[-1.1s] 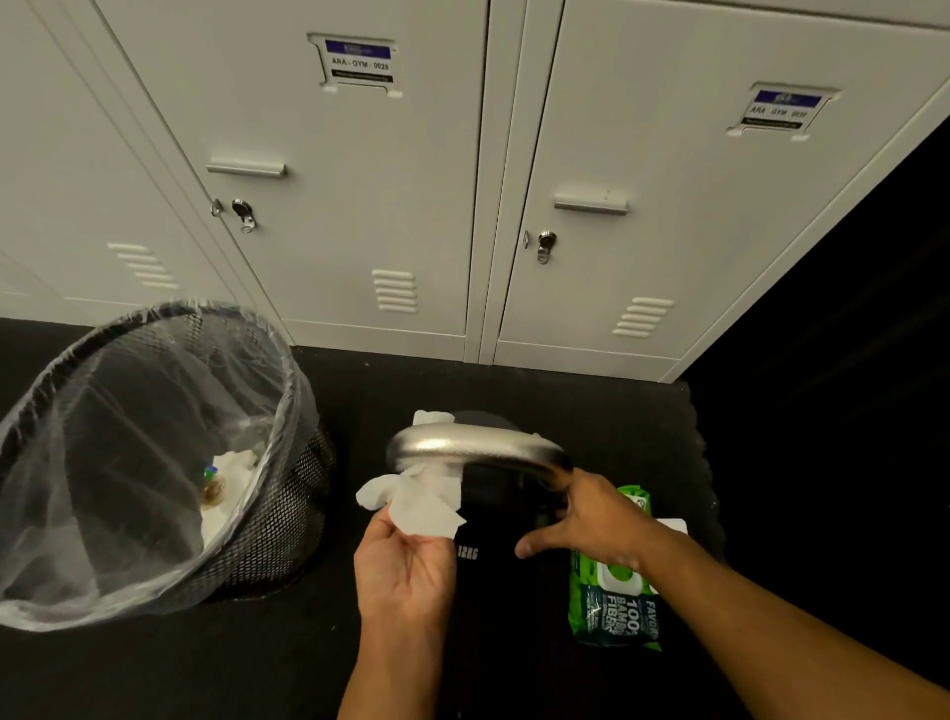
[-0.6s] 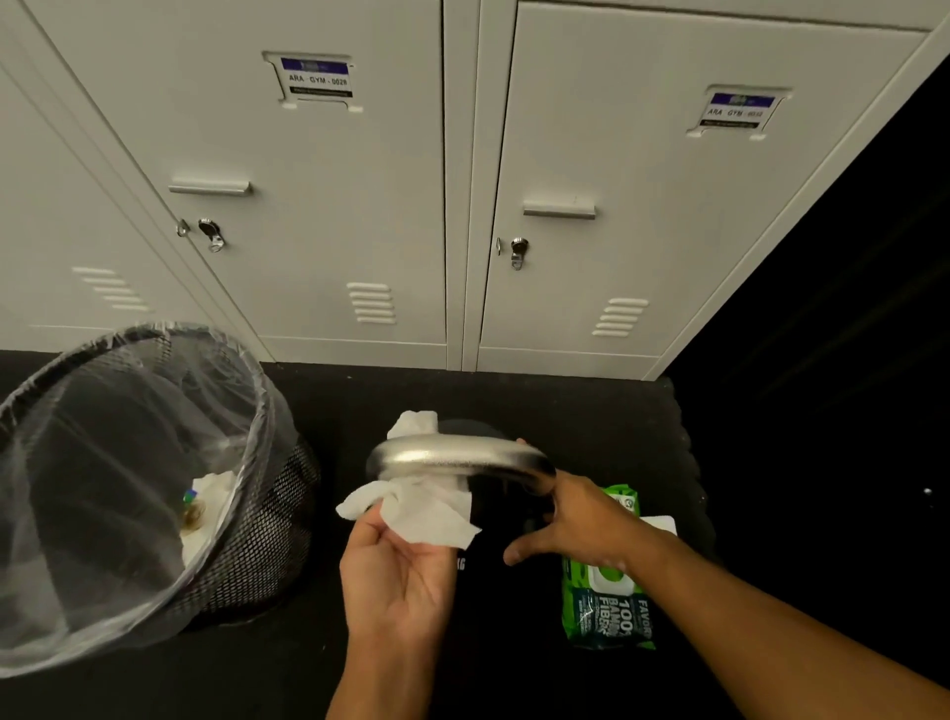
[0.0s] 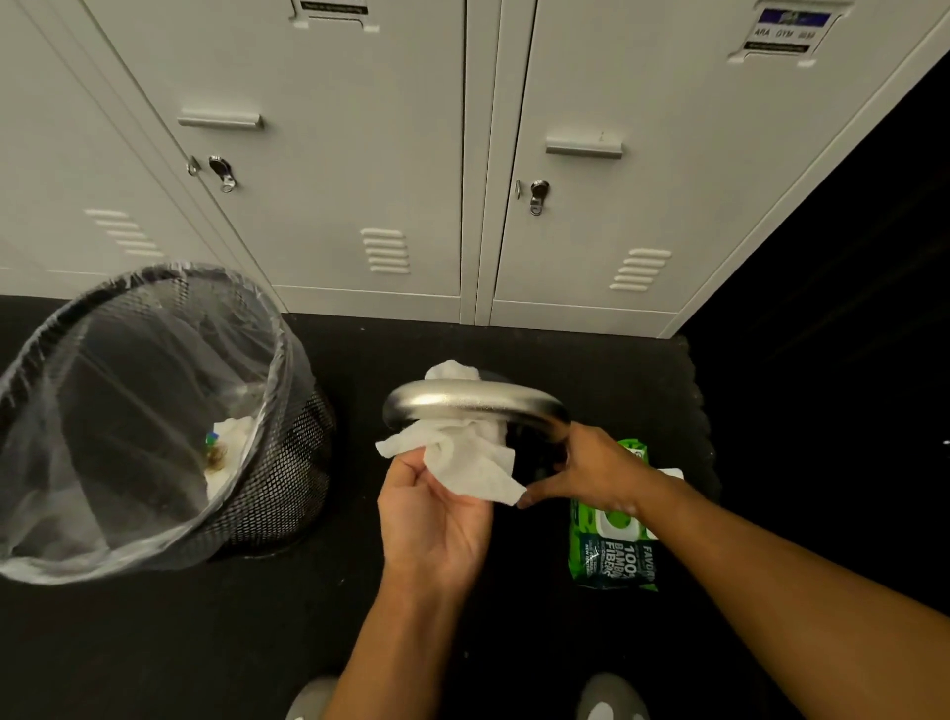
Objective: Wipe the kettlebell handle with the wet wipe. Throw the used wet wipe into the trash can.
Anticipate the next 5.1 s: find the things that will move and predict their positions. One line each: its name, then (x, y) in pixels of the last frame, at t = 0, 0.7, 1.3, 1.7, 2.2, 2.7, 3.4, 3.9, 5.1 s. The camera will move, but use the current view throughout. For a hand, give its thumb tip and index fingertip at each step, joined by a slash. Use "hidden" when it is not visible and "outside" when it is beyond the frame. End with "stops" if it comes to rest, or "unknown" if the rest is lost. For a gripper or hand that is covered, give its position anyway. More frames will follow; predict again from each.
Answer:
white wet wipe: (460, 447) (504, 452) (528, 447) (541, 442) (540, 443) (539, 512) hidden hidden hidden
left hand: (442, 442)/(456, 406) (480, 429)/(505, 414) (516, 451)/(541, 456) (532, 432)/(560, 414) (530, 433)/(545, 437) (544, 472)/(550, 465) unknown
right hand: (518, 507)/(522, 422) (531, 498)/(526, 435) (528, 496)/(522, 438) (525, 495)/(517, 429) (522, 503)/(521, 424) (611, 442)/(591, 406) unknown

